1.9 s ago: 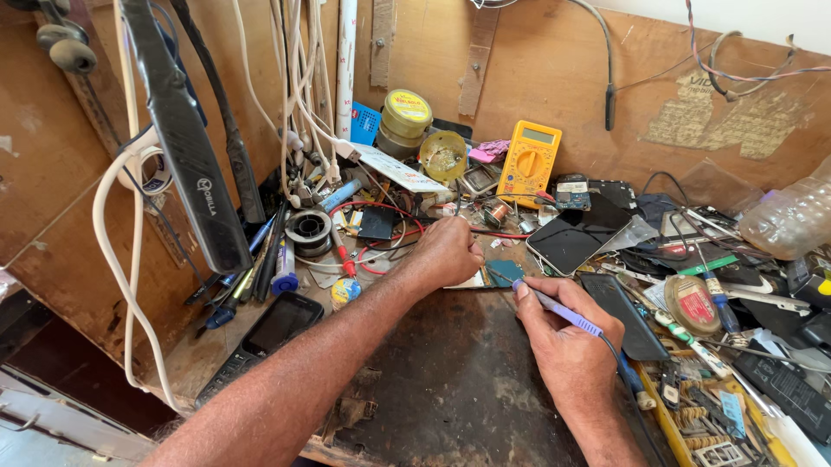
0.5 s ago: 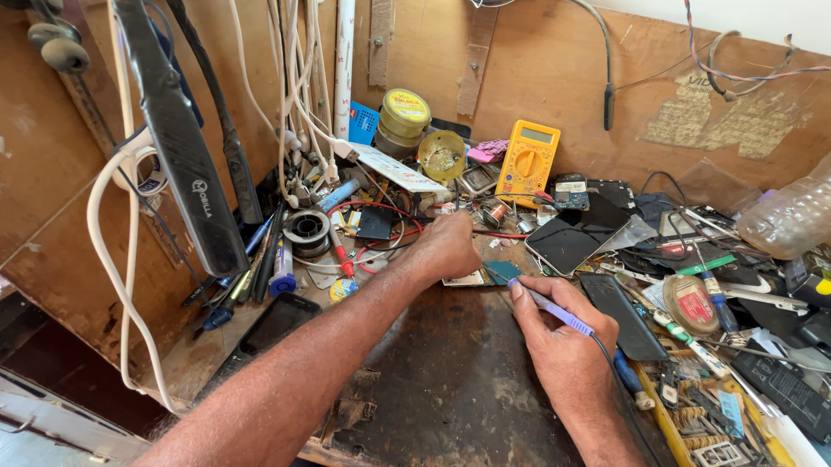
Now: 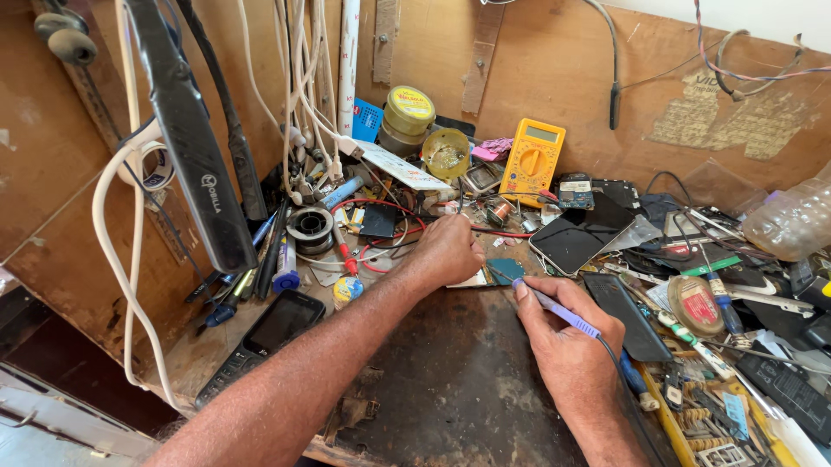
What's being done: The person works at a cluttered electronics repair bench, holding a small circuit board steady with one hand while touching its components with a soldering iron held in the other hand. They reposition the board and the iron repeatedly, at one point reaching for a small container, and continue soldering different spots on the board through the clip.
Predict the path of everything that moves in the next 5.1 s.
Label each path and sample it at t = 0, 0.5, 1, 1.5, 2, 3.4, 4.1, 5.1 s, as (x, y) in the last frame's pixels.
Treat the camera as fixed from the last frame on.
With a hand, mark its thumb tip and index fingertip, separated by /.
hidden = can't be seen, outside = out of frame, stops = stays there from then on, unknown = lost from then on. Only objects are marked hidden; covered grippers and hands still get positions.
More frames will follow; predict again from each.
left hand: (474, 246)/(460, 255) (476, 254)/(468, 258) (474, 253)/(464, 259) (476, 253)/(464, 262) (479, 252)/(469, 256) (478, 253)/(468, 255) (472, 295)/(452, 247) (472, 260)/(454, 250)

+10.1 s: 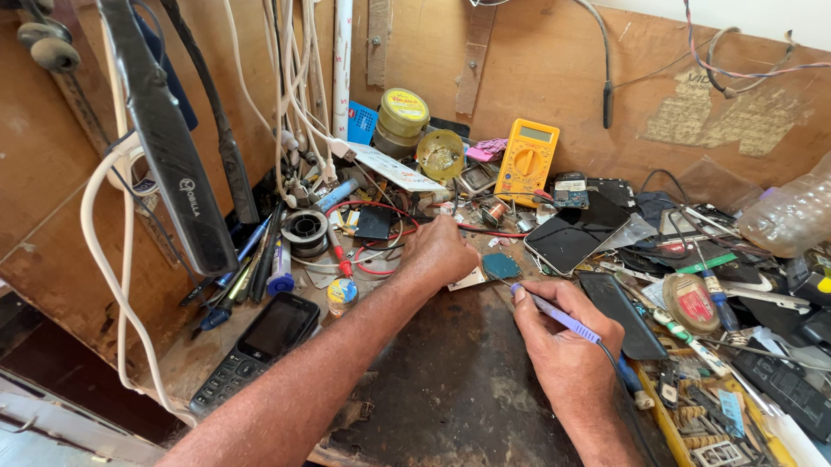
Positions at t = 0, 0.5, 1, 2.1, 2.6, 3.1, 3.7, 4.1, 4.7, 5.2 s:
purple soldering iron: (551, 310) (553, 311) (552, 312) (553, 313) (555, 316) (557, 317) (558, 318) (558, 319) (560, 320) (567, 321)

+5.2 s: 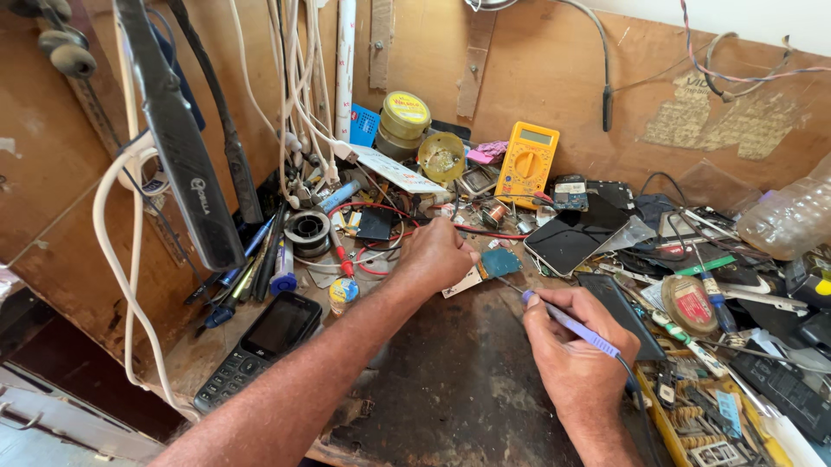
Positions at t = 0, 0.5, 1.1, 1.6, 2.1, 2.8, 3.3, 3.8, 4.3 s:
small white phone display panel: (462, 282) (454, 255) (459, 245) (448, 243) stops
left hand: (476, 256)/(460, 259) (467, 232)/(456, 230) (462, 225)/(455, 213) (472, 291)/(462, 255) (460, 289)/(463, 252) stops
right hand: (533, 299)/(538, 293) (536, 296)/(542, 291) (532, 297)/(540, 291) (536, 296)/(544, 284) (548, 306)/(548, 295) (533, 318)/(539, 306) stops

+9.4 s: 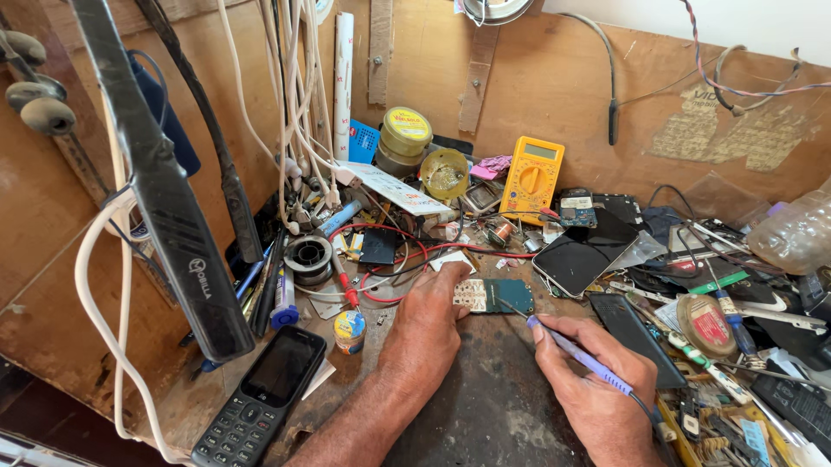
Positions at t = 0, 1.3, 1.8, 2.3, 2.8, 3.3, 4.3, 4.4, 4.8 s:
purple soldering iron: (574, 350) (612, 347) (603, 338) (594, 330) (586, 322) (587, 341) (583, 340) stops
right hand: (540, 334)/(548, 319) (582, 323)/(580, 306) unknown

